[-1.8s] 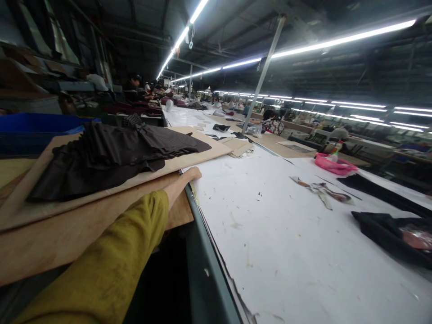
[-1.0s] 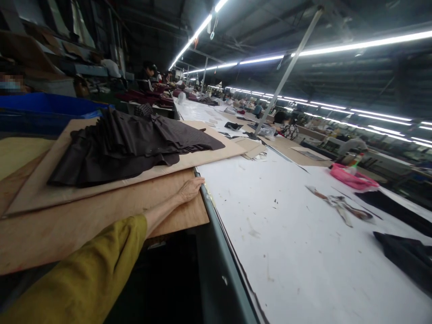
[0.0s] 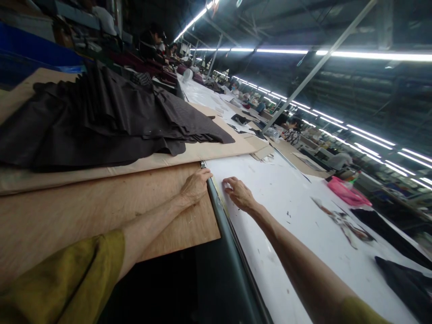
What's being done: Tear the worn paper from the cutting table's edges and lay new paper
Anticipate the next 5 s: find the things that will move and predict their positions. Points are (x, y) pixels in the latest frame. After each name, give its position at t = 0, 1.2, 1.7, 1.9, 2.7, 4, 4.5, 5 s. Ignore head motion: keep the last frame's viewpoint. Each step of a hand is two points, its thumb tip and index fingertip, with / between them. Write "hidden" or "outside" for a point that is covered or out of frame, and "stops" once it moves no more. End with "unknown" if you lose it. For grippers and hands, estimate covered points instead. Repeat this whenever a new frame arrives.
left hand: (204, 181)/(215, 178) (204, 181)/(214, 176) (205, 181)/(214, 179) (205, 182)/(214, 181) (223, 209)/(221, 205) (231, 219)/(225, 219) (225, 219)/(226, 224) unknown
right hand: (228, 189)/(223, 182) (221, 179)/(217, 175) (215, 178)/(214, 177) (214, 179)/(215, 178) (238, 224)/(233, 222) (243, 225)/(235, 219) stops

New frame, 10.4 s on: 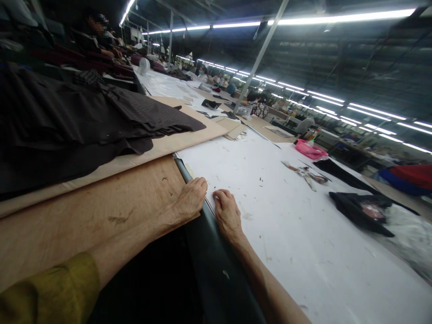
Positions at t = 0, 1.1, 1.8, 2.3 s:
strip of yellowish clear tape: (190, 171) (185, 170) (174, 161) (157, 147)
left hand: (205, 191)/(207, 193) (175, 166)/(179, 166) (155, 156)/(159, 155) (142, 144)/(145, 145)

